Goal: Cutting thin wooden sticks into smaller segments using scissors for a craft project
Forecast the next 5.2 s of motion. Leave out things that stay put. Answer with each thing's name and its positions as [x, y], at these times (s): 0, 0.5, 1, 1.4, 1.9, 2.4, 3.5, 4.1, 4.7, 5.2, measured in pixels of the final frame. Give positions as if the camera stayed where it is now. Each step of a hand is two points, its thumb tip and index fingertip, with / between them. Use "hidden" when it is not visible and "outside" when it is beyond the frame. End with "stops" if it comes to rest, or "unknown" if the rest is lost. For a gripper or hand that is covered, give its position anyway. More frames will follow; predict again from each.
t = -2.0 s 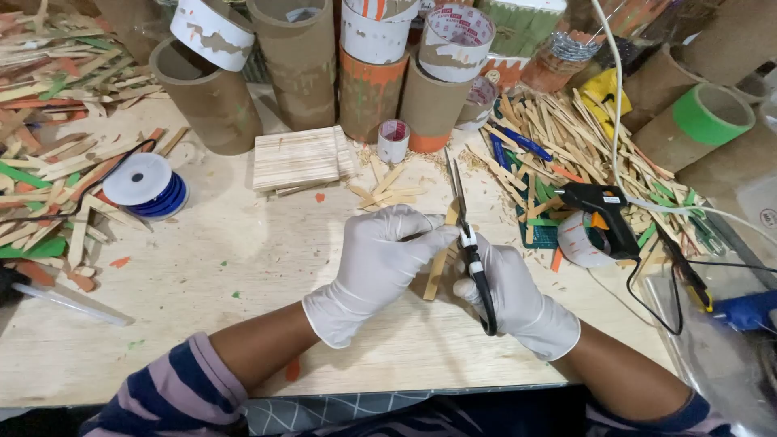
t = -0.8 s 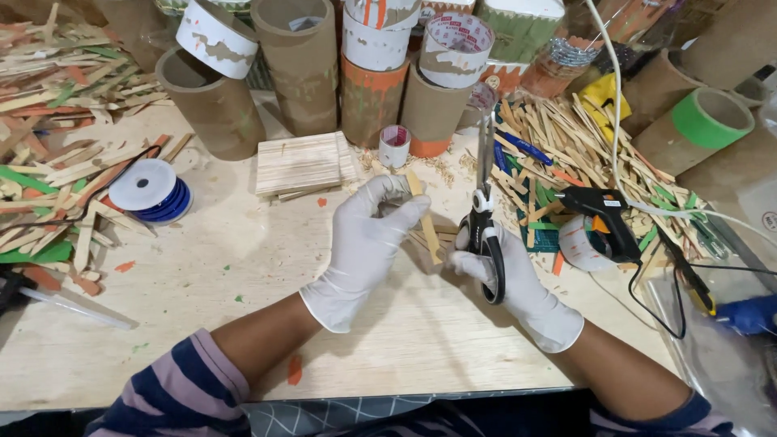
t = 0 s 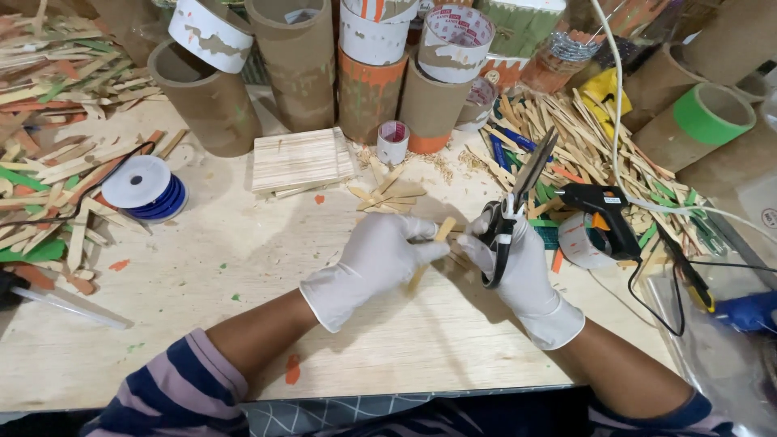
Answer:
black and white scissors: [511, 211] [461, 235] [460, 238] [460, 240] [462, 241] [460, 239] [486, 214] [466, 237] [462, 240] [464, 244]
pointed wooden craft stick: [431, 252] [430, 234] [434, 242] [435, 246] [437, 249] [432, 247] [427, 204] [430, 232] [433, 247] [434, 253]
left hand: [447, 255]/[439, 237] [445, 224]/[434, 212] [449, 230]/[441, 226] [450, 231]/[441, 228] [451, 232]/[440, 234] [448, 238]/[439, 235] [425, 191]/[435, 222] [444, 221]/[437, 207] [449, 232]/[442, 216] [448, 234]/[443, 219]
right hand: [454, 240]/[473, 229] [440, 274]/[448, 266] [440, 279]/[450, 268] [444, 280]/[452, 273] [445, 277]/[459, 274] [444, 282]/[457, 268] [464, 258]/[451, 257] [451, 287]/[442, 272] [448, 290]/[442, 277] [453, 291]/[452, 278]

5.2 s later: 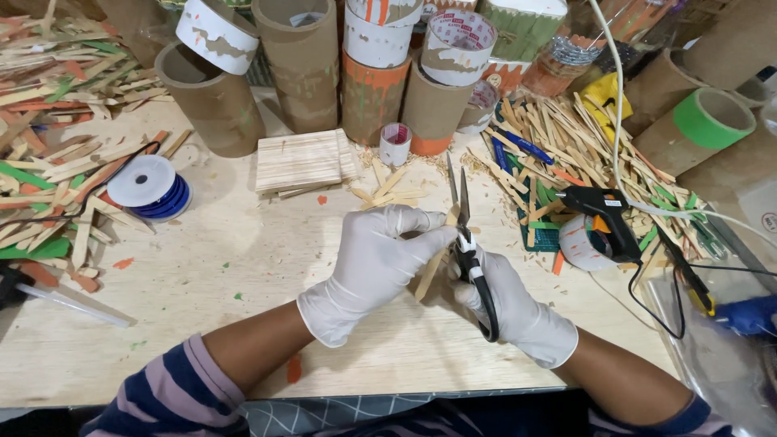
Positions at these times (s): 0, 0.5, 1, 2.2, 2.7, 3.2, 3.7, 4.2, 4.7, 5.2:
black and white scissors: [466, 245] [468, 245] [470, 246] [536, 195] [543, 205] [474, 214] [453, 228] stops
pointed wooden craft stick: [437, 254] [435, 262] [438, 263] [452, 253] [449, 238] [416, 146] [441, 184] [442, 194] stops
left hand: [451, 235]/[446, 220] [449, 242]/[446, 228] [449, 243]/[448, 230] [444, 261]/[460, 253] [427, 260]/[428, 241] [398, 168]/[394, 160] [418, 205]/[417, 190] [422, 212]/[420, 194] [406, 148]/[414, 183] [409, 175]/[416, 197]
right hand: [455, 292]/[454, 279] [450, 302]/[443, 280] [461, 299]/[452, 280] [471, 235]/[487, 228] [473, 223]/[497, 219] [459, 256]/[444, 254] [443, 277]/[436, 282] [442, 279]/[438, 281] stops

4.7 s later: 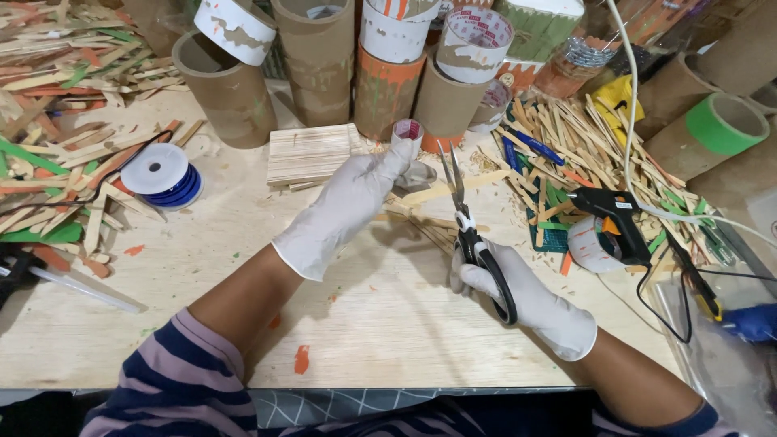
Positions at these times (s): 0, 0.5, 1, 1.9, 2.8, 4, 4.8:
left hand: [422, 140]/[428, 176] [423, 167]/[429, 190] [441, 198]/[440, 191] [427, 148]/[434, 182] [445, 212]/[444, 195] [441, 204]/[446, 199] [440, 207]/[443, 218]
right hand: [456, 270]/[453, 273] [450, 273]/[451, 272] [452, 270]/[454, 270] [458, 275]/[450, 268] [453, 279]/[456, 271] [452, 266]/[457, 282] [449, 285]/[453, 286]

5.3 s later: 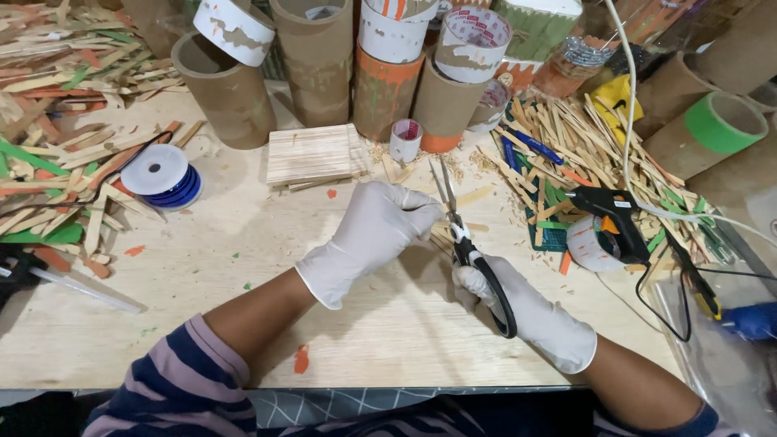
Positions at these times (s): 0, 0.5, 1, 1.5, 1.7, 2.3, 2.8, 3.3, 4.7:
black and white scissors: [459, 235] [456, 238] [461, 229] [513, 199] [523, 196] [475, 206] [484, 199] [493, 187] [471, 200]
short cut stick piece: hidden hidden hidden hidden [302, 261] [302, 261] [367, 234] hidden hidden
bunch of wooden sticks: [438, 240] [438, 240] [438, 240] [438, 240] [438, 240] [438, 240] [438, 240] [438, 240] [400, 183]
left hand: [433, 214]/[433, 229] [433, 220]/[438, 219] [431, 210]/[432, 210] [408, 183]/[410, 168] [372, 176]/[373, 167] [303, 245]/[312, 227] [376, 224]/[383, 209] [418, 224]/[425, 211] [398, 189]/[395, 179]
right hand: [452, 277]/[454, 291] [459, 284]/[462, 292] [456, 264]/[468, 273] [481, 228]/[493, 232] [494, 218]/[503, 224] [487, 228]/[494, 216] [488, 211]/[498, 215] [497, 211]/[514, 200] [478, 220]/[490, 209]

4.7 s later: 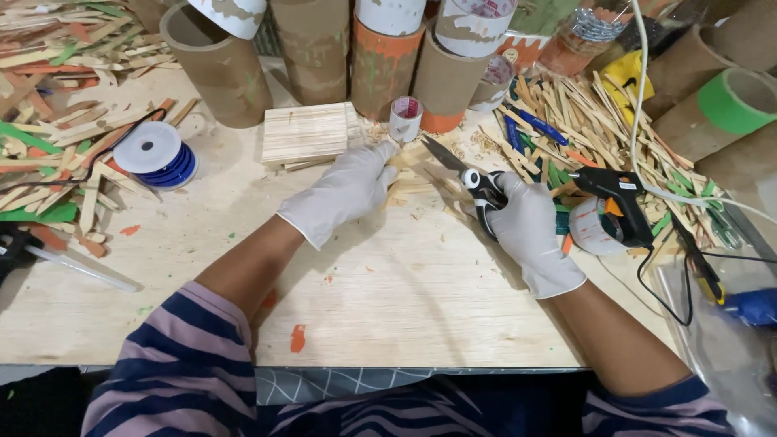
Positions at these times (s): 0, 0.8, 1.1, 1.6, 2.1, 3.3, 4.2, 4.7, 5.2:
black and white scissors: [472, 181] [469, 195] [477, 186] [496, 184] [485, 177] [488, 195] [455, 225] stops
bunch of wooden sticks: [398, 161] [378, 100] [366, 78] [405, 102] [401, 180] hidden [393, 180] stops
thin wooden craft stick: hidden hidden hidden hidden hidden [419, 168] [422, 206] [416, 239] [418, 241]
left hand: [397, 170]/[394, 159] [374, 146]/[367, 125] [370, 122]/[356, 108] [398, 147]/[387, 123] [406, 204]/[380, 184] [420, 183]/[417, 173] [419, 210]/[426, 205] [419, 227]/[422, 205] [421, 232]/[423, 207]
right hand: [479, 201]/[491, 191] [472, 211]/[481, 206] [458, 216]/[474, 211] [492, 186]/[513, 180] [484, 194]/[502, 193] [458, 227]/[468, 216] [437, 264]/[445, 262] [443, 270]/[444, 265] [440, 273]/[449, 265]

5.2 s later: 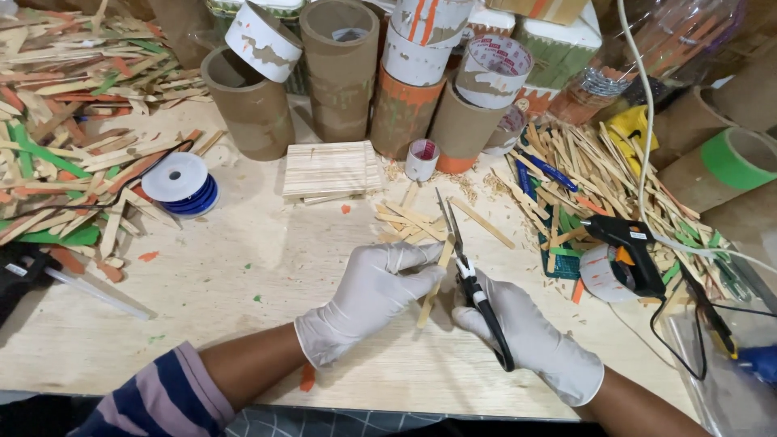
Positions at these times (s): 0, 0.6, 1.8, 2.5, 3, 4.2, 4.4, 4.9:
black and white scissors: [466, 271] [468, 274] [471, 266] [462, 279] [464, 281] [537, 239] [544, 246] [482, 263]
thin wooden craft stick: [436, 283] [439, 288] [415, 240] [425, 291] [428, 297] [471, 286] [473, 284] [436, 269]
left hand: [439, 274]/[441, 250] [442, 278]/[444, 253] [422, 232]/[427, 235] [439, 266]/[441, 254] [442, 270]/[443, 262] [473, 316]/[445, 325] [462, 303]/[457, 307] [439, 258]/[438, 250]
right hand: [454, 316]/[464, 307] [462, 315]/[472, 311] [453, 302]/[462, 305] [455, 329]/[452, 319] [457, 327]/[459, 322] [467, 287]/[482, 278] [472, 289]/[495, 281] [455, 301]/[465, 291]

